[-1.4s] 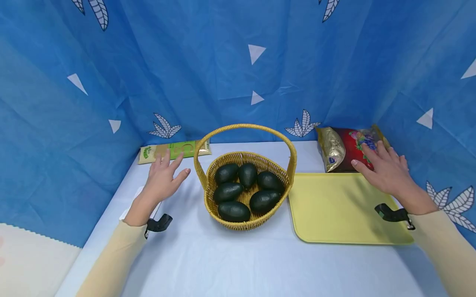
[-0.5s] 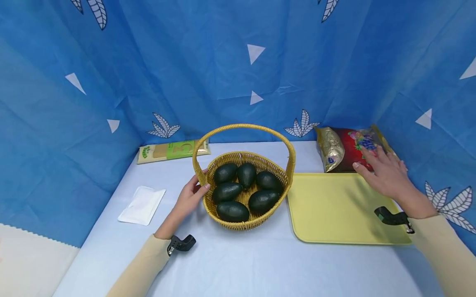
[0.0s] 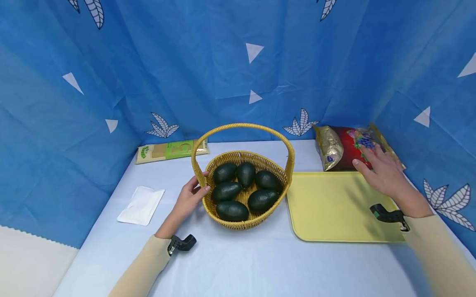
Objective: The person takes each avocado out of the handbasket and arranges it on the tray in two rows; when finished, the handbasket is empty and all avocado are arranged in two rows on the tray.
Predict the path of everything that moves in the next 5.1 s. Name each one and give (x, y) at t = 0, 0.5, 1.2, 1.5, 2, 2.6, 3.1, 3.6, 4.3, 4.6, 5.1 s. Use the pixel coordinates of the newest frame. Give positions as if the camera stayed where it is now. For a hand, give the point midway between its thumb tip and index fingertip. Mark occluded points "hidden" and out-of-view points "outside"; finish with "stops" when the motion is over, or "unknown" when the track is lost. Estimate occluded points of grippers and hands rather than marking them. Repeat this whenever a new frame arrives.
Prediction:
dark green avocado: (263, 200) (263, 200) (263, 200) (263, 200) (263, 200) (258, 200) (255, 201) (255, 199) (256, 192) (258, 192) (278, 196)
right hand: (361, 152) (342, 159) (295, 178) (286, 182) (255, 194) (254, 199) (249, 201) (249, 200) (251, 190) (254, 184) (277, 185)

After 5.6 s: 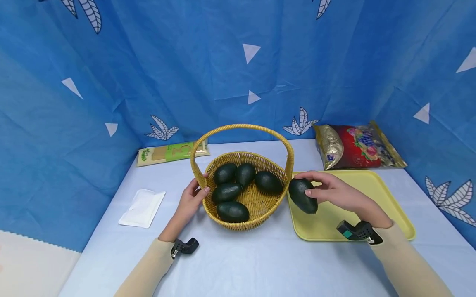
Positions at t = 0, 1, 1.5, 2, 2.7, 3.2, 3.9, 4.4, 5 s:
dark green avocado: (303, 196) (303, 178) (299, 181) (296, 178) stops
right hand: (301, 185) (302, 170) (296, 173) (299, 171) (304, 168) (311, 162) (266, 186) (231, 193) (227, 209)

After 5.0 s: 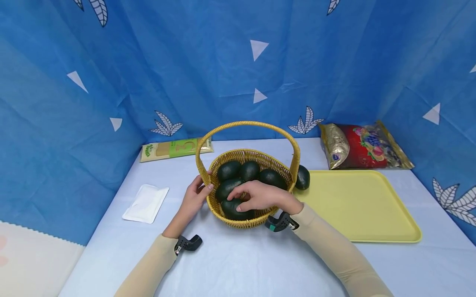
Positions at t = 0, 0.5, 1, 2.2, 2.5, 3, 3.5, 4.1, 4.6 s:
dark green avocado: (237, 210) (239, 210) (239, 209) (247, 197) (259, 196) (287, 195) (310, 192) (332, 178) (337, 179)
right hand: (231, 207) (232, 209) (235, 215) (241, 193) (256, 191) (285, 189) (309, 185) (333, 174) (335, 173)

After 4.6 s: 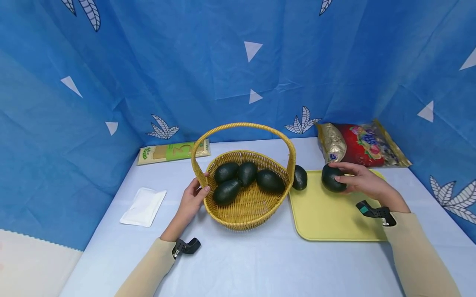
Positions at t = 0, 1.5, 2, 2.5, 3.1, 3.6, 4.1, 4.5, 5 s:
right hand: (332, 172) (338, 169) (342, 167) (345, 165) (346, 159) (289, 186) (257, 184) (260, 185) (256, 188)

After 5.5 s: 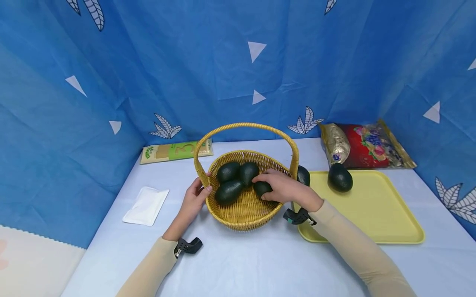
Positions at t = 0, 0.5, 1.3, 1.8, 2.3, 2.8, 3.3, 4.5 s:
dark green avocado: (265, 190) (263, 189) (263, 190) (284, 195) (324, 193) (363, 182) (380, 180) (378, 177)
right hand: (257, 191) (256, 188) (259, 184) (282, 189) (324, 185) (365, 173) (380, 168) (384, 167)

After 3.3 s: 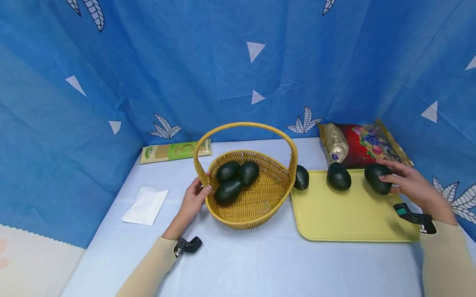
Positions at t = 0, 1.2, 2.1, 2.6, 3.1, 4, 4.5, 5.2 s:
dark green avocado: (249, 172) (249, 172) (249, 172) (249, 172) (249, 172) (249, 172) (248, 174) (252, 185)
right hand: (378, 167) (381, 167) (395, 164) (368, 159) (293, 185) (248, 165) (242, 170) (247, 183)

